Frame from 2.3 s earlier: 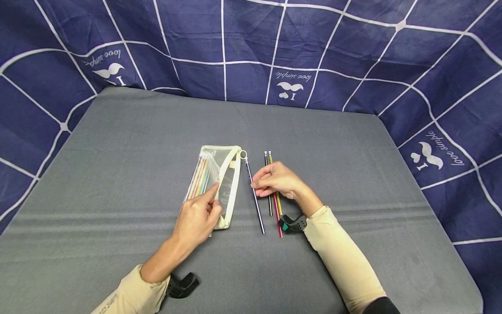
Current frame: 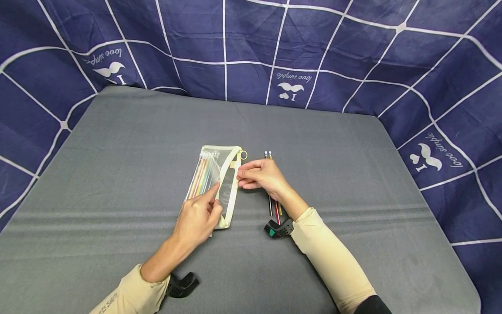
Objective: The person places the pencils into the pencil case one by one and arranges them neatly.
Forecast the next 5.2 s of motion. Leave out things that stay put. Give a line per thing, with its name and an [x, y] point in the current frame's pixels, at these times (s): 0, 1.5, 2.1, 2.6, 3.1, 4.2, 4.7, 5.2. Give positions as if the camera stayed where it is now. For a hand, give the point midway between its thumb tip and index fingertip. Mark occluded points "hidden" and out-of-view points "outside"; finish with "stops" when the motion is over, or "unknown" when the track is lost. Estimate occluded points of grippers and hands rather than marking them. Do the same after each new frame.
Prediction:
yellow pencil: [276, 185] [276, 185] [276, 185] [282, 188] [284, 192] [282, 184] [268, 192] [256, 198]
right hand: [235, 173] [272, 177] [275, 182] [278, 186] [281, 186] [278, 179] [266, 184] [254, 188]

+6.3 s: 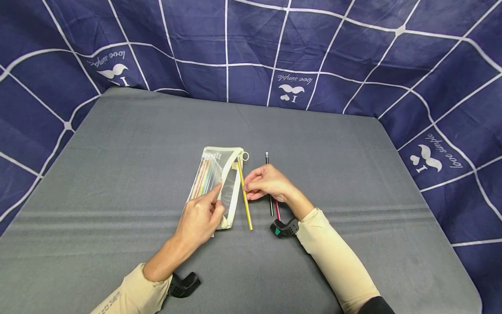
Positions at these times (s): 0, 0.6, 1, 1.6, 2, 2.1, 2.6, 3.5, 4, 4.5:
yellow pencil: [245, 193] [236, 188] [231, 189] hidden hidden hidden hidden hidden hidden hidden
right hand: [240, 189] [232, 183] [227, 183] [225, 181] [226, 182] [227, 182] [241, 183] [264, 181] [271, 184] [272, 191]

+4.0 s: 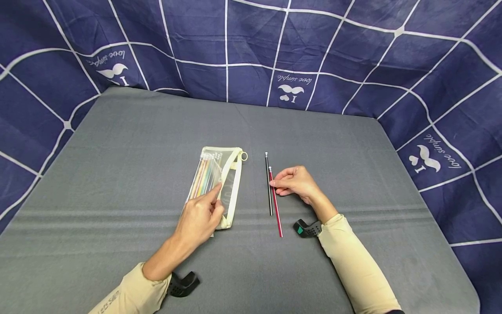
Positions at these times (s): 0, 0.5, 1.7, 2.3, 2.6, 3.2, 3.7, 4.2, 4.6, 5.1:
red pencil: [275, 201] [276, 202] [283, 202] [282, 195] [278, 195] [265, 199] [254, 198] [246, 195] [240, 194] [233, 190]
right hand: [270, 184] [272, 190] [278, 191] [279, 183] [275, 184] [262, 187] [250, 187] [242, 184] [236, 182] [230, 176]

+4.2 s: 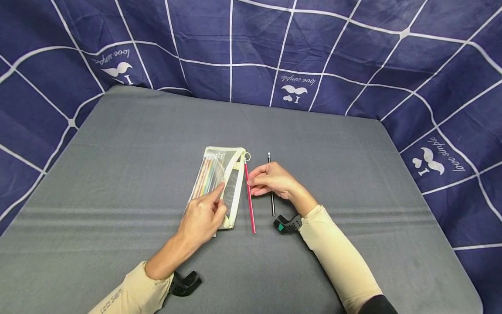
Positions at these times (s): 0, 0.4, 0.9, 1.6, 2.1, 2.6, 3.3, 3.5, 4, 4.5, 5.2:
red pencil: [249, 195] [244, 194] [236, 190] hidden hidden hidden hidden hidden hidden hidden hidden
right hand: [245, 184] [239, 182] [233, 176] [229, 173] [236, 173] [248, 174] [263, 178] [266, 179] [269, 179] [269, 182] [267, 183]

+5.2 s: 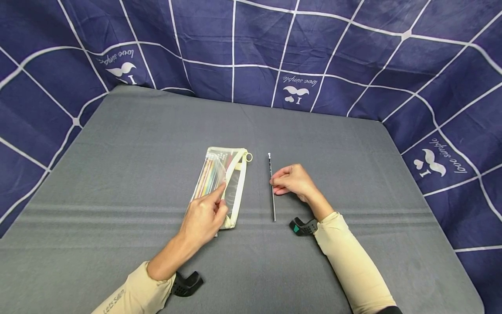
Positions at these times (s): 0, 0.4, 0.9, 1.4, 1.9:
black pencil: [272, 188] [266, 191] [259, 197] [247, 194] hidden
right hand: [269, 183] [264, 187] [254, 193] [243, 188] unknown

